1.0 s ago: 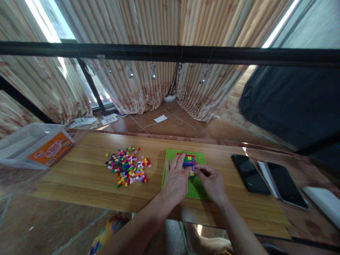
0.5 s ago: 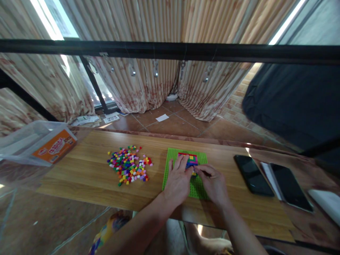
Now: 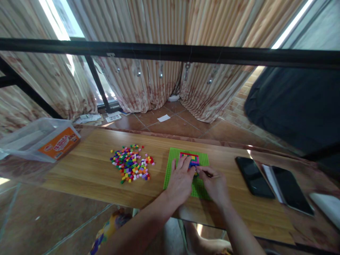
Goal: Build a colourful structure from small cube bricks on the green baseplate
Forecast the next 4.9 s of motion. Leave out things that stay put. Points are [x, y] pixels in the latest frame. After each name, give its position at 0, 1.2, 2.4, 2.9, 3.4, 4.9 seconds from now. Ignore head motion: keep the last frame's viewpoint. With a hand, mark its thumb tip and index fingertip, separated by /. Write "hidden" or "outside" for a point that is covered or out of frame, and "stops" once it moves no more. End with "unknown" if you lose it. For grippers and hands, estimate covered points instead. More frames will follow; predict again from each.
lavender cube brick: hidden hidden hidden [194, 160] [200, 167] [198, 166]
left hand: [192, 175]/[196, 170] [135, 154]/[140, 155] [134, 153]/[139, 156] [143, 156]/[145, 161] [168, 165]/[171, 168] [167, 165]/[170, 168]
right hand: [198, 170]/[195, 169] [150, 180]/[147, 177] [144, 176]/[144, 177] [194, 161]/[194, 159] [200, 167]/[200, 166] [197, 165]/[199, 165]

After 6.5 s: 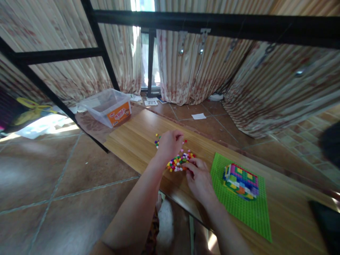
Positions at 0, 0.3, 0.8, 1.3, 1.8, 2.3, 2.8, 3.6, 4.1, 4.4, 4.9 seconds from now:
light purple cube brick: hidden hidden hidden hidden [210, 158] [256, 187] [254, 186] [245, 182] hidden hidden hidden
left hand: [180, 137]/[184, 140] [181, 137]/[184, 140] [180, 137]/[183, 139] [183, 142]/[185, 147] [210, 157]/[212, 158] [257, 190]/[259, 188] [255, 190]/[259, 184] [236, 169]/[242, 167] [206, 145]/[209, 142] [177, 147]/[179, 148] [175, 158]/[175, 156]
right hand: [189, 171]/[182, 166] [189, 164]/[185, 161] [184, 161]/[183, 159] [192, 159]/[189, 160] [214, 161]/[209, 159] [289, 182]/[284, 183] [284, 182]/[278, 183] [250, 180]/[248, 178] [252, 181]/[250, 178] [272, 180]/[270, 178] [210, 172]/[205, 170]

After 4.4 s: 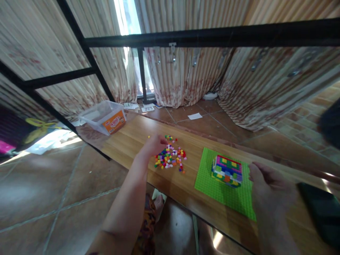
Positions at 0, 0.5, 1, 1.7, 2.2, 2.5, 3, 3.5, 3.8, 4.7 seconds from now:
lime green cube brick: hidden hidden hidden [187, 160] [189, 156] [195, 155] [220, 172] [230, 174] stops
left hand: [166, 146]/[169, 147] [166, 156]/[167, 154] [168, 157]/[170, 157] [188, 164]/[188, 158] [190, 159]/[191, 159] [194, 158]/[198, 156] [222, 175]/[226, 164] [223, 184]/[232, 178] [228, 192]/[233, 178] [229, 192]/[234, 179]
right hand: [249, 165]/[250, 164] [193, 164]/[190, 163] [191, 164]/[188, 164] [190, 160]/[187, 160] [189, 162]/[185, 161] [206, 163]/[201, 160] [222, 176]/[218, 171] [234, 175]/[232, 172] [234, 174]/[233, 172] [234, 169]/[236, 164]

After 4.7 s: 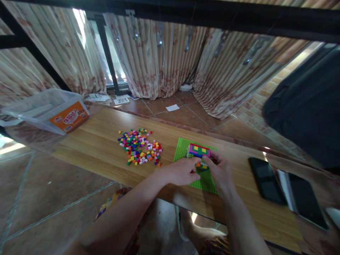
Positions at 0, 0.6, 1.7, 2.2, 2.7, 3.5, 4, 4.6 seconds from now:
purple cube brick: hidden hidden hidden [160, 151] [160, 152] [158, 156] [170, 149] [207, 151]
left hand: [199, 178]/[204, 164] [187, 162]/[193, 154] [140, 128]/[141, 126] [159, 149]/[155, 157] [161, 149]/[156, 157] [154, 146]/[155, 145] [169, 152]/[171, 150] [185, 155]/[186, 153]
right hand: [203, 156]/[205, 151] [214, 153]/[216, 150] [150, 160]/[150, 158] [159, 153]/[158, 150] [162, 153]/[163, 150] [162, 159]/[157, 157] [171, 153]/[170, 148] [206, 153]/[203, 149]

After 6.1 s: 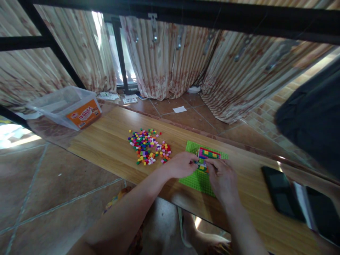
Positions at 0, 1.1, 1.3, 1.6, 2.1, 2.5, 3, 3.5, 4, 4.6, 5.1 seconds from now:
purple cube brick: hidden hidden hidden [152, 144] [176, 160] [171, 157] [176, 159] [214, 159] [206, 161] [211, 162] [205, 160]
left hand: [196, 166]/[200, 168] [139, 158]/[144, 156] [141, 156]/[145, 155] [151, 151]/[151, 154] [176, 162]/[175, 164] [172, 159]/[172, 159] [177, 164]/[176, 159] [158, 158]/[157, 162] [158, 157]/[158, 159] [158, 147]/[156, 150] [152, 141]/[153, 142]
right hand: [208, 162]/[203, 162] [204, 163]/[203, 160] [202, 163]/[200, 159] [192, 162]/[191, 158] [178, 159]/[176, 158] [170, 162]/[167, 159] [176, 158]/[175, 158] [215, 160]/[215, 158] [206, 160]/[205, 163] [215, 163]/[211, 160] [216, 170]/[207, 163]

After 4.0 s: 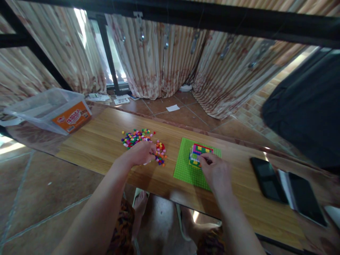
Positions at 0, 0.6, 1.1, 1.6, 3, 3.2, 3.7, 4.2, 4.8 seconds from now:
left hand: [153, 157]/[153, 159] [152, 147]/[151, 150] [146, 141]/[147, 142] [137, 134]/[139, 134] [138, 148]/[144, 149] [130, 138]/[134, 135] [140, 133]/[142, 135] unknown
right hand: [200, 156]/[199, 159] [208, 158]/[204, 155] [210, 165]/[201, 159] [204, 164]/[201, 156] [165, 162]/[162, 157] [166, 162]/[163, 157] [167, 162]/[164, 159] [164, 160]/[159, 158] [162, 159]/[157, 158]

